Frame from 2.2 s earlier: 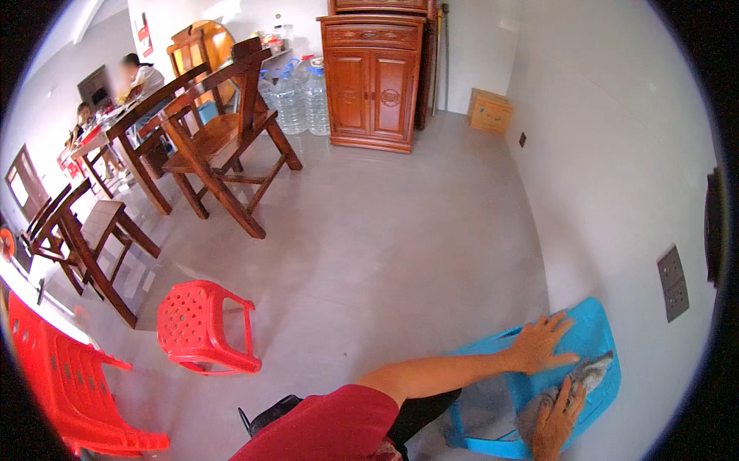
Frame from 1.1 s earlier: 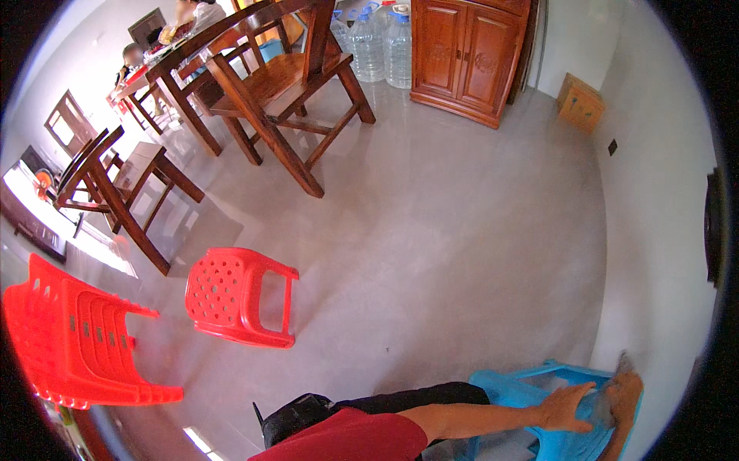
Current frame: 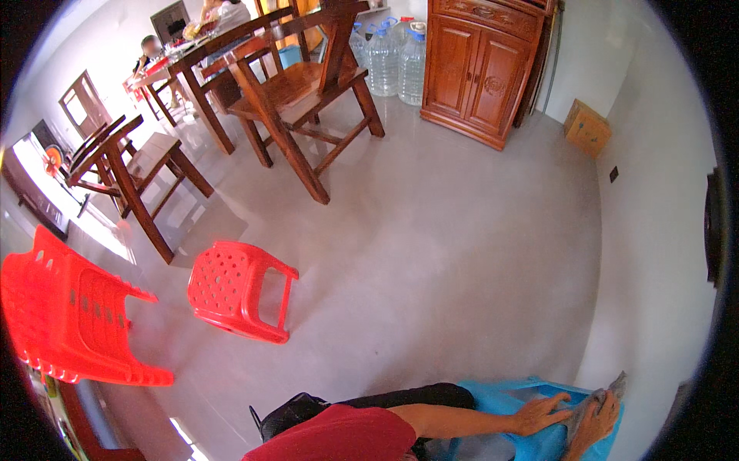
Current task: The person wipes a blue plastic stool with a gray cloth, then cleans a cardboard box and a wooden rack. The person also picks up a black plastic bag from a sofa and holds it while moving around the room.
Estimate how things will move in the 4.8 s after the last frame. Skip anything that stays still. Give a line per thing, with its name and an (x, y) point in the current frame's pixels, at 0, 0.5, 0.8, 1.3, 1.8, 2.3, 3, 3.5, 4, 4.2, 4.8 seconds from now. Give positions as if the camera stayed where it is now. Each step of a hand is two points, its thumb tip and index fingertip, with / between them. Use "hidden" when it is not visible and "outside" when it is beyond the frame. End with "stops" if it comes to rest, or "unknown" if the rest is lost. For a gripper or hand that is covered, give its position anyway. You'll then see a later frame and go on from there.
blue plastic stool: (540, 424) (548, 436) (548, 440) (567, 417) (534, 263) (423, 189) (455, 276) hidden hidden hidden hidden
gray cloth: (593, 409) outside outside (544, 455) (523, 439) outside outside hidden hidden hidden hidden
left hand: (565, 416)/(569, 395) (567, 420)/(566, 405) (567, 431)/(566, 412) (556, 417)/(561, 389) (484, 273)/(479, 247) (361, 191)/(371, 186) (463, 236)/(470, 216) (493, 268)/(501, 250) outside outside unknown
right hand: (600, 405)/(611, 396) outside outside (546, 455)/(549, 446) (540, 454)/(536, 451) outside outside unknown

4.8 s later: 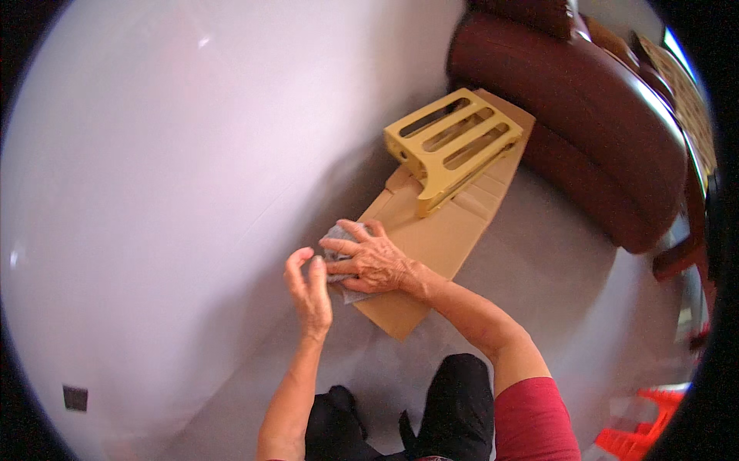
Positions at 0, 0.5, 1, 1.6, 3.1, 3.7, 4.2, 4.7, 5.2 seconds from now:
gray cloth: (344, 260) (461, 221) (468, 256) (467, 223) (441, 296) (424, 248) (383, 235) (351, 250) (376, 232)
left hand: (315, 263)/(309, 253) (353, 262)/(332, 240) (355, 256)/(336, 236) (366, 256)/(346, 225) (383, 258)/(357, 225) (374, 255)/(354, 226) (410, 261)/(411, 225) (355, 245)/(363, 223) (380, 220)/(395, 203)
right hand: (343, 282)/(327, 270) (462, 228)/(459, 202) (459, 260)/(472, 254) (470, 224)/(496, 207) (426, 305)/(429, 303) (411, 301)/(416, 278) (425, 275)/(435, 248) (406, 280)/(415, 252) (413, 281)/(417, 250)

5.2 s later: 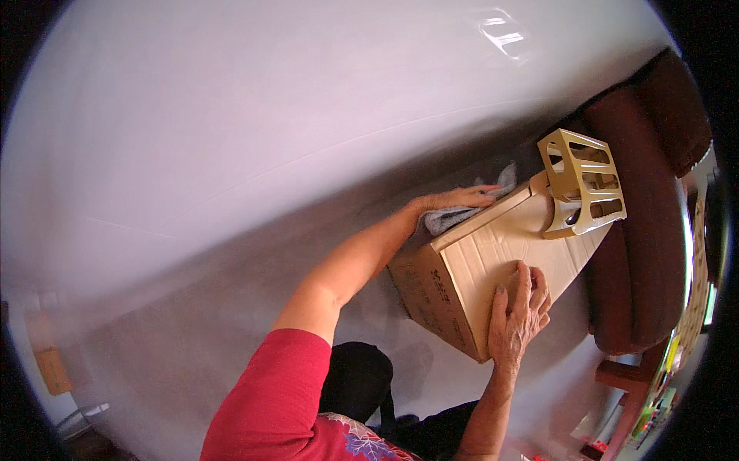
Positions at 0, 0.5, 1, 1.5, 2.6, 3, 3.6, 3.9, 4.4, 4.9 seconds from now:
gray cloth: (464, 207) (398, 285) (441, 296) (409, 330) (543, 290) (569, 250) (497, 306) (533, 317) (492, 347) (464, 355)
left hand: (486, 203)/(495, 190) (391, 245)/(402, 258) (444, 321)/(415, 257) (420, 307)/(414, 297) (493, 315)/(509, 270) (462, 341)/(496, 274) (474, 347)/(506, 281) (528, 249)/(524, 218) (556, 185)/(550, 189) (564, 187)/(559, 181)
right hand: (501, 293)/(523, 265) (502, 287)/(523, 261) (500, 288)/(523, 264) (499, 289)/(521, 267) (522, 313)/(546, 293) (560, 254)/(560, 250) (490, 307)/(484, 298) (532, 328)/(526, 321) (500, 357)/(488, 341) (474, 360)/(472, 349)

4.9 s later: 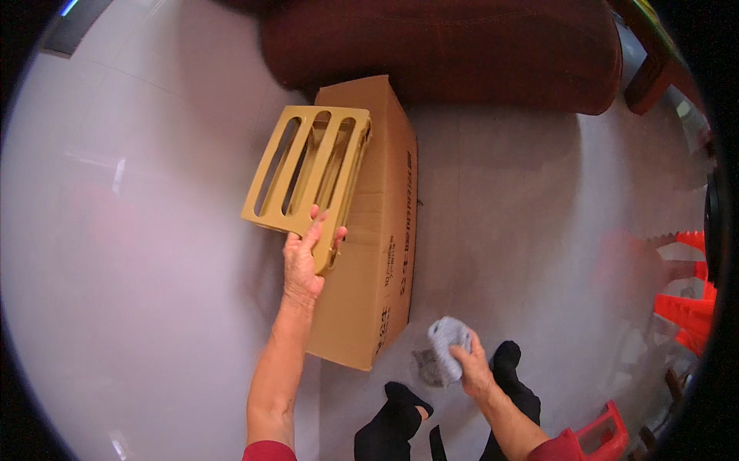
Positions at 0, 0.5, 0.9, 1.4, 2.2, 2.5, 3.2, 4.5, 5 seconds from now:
gray cloth: (445, 348) (288, 272) (417, 119) outside (56, 249) hidden outside hidden hidden
tan slotted wooden rack: (309, 175) (323, 193) (288, 191) (217, 88) (134, 7) (98, 34) outside hidden (154, 72)
left hand: (316, 225)/(318, 213) (310, 321)/(315, 305) (306, 363)/(324, 335) (235, 411)/(275, 372) (119, 320)/(167, 302) (121, 394)/(170, 353) (23, 234)/(134, 251) (81, 379)/(91, 370) (178, 286)/(197, 263)
right hand: (452, 347)/(457, 327) (306, 286)/(288, 237) (418, 148)/(442, 102) outside (66, 266)/(27, 184) unknown

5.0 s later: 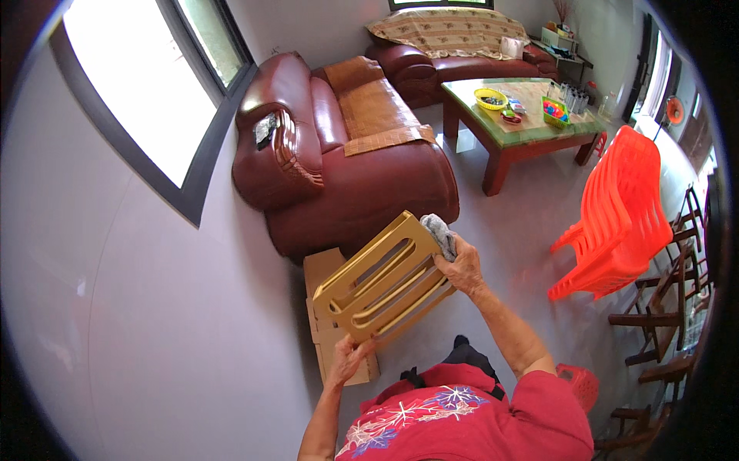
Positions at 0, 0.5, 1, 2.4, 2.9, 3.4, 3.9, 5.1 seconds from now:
gray cloth: (439, 235) (462, 242) (498, 211) (483, 172) (525, 155) (510, 170) (505, 179) (513, 132)
tan slotted wooden rack: (383, 284) (422, 238) (450, 218) (488, 194) (498, 172) (486, 171) (463, 159) (490, 168)
left hand: (370, 342)/(371, 335) (401, 239)/(414, 247) (456, 218)/(466, 219) (462, 192)/(469, 199) (477, 171)/(481, 175) (461, 172)/(469, 174) (447, 172)/(445, 164) (463, 164)/(468, 168)
right hand: (437, 256)/(440, 233) (459, 256)/(461, 239) (505, 220)/(504, 203) (487, 184)/(487, 169) (525, 159)/(529, 149) (517, 177)/(511, 161) (507, 185)/(505, 182) (519, 146)/(520, 132)

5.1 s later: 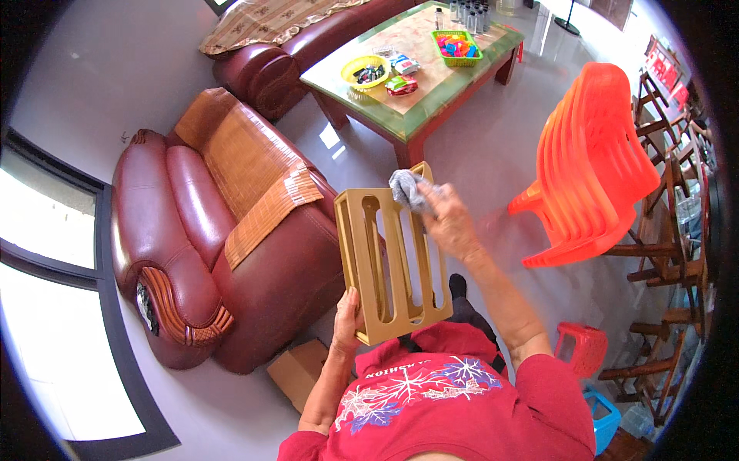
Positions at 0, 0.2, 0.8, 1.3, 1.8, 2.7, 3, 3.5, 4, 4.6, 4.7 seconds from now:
gray cloth: (409, 190) (403, 308) (383, 312) (388, 217) (431, 240) (413, 297) (403, 255) (430, 306) (383, 327) (444, 229) (432, 248)
tan slotted wooden rack: (393, 260) (357, 258) (381, 260) (395, 279) (360, 262) (394, 281) (406, 285) (387, 282) (392, 276) (406, 289) (412, 288)
left hand: (351, 286)/(361, 275) (335, 288)/(345, 275) (356, 289)/(375, 281) (367, 288)/(386, 283) (362, 294)/(358, 283) (374, 292)/(389, 298) (380, 295)/(401, 299) (360, 295)/(382, 302) (369, 296)/(380, 292) (399, 302)/(401, 303) (403, 302)/(406, 303)
right hand: (426, 211)/(421, 186) (425, 306)/(408, 292) (402, 311)/(396, 305) (405, 235)/(394, 217) (434, 256)/(429, 236) (429, 310)/(411, 295) (415, 269)/(404, 250) (443, 312)/(420, 297) (402, 333)/(375, 325) (457, 250)/(445, 233) (454, 263)/(436, 248)

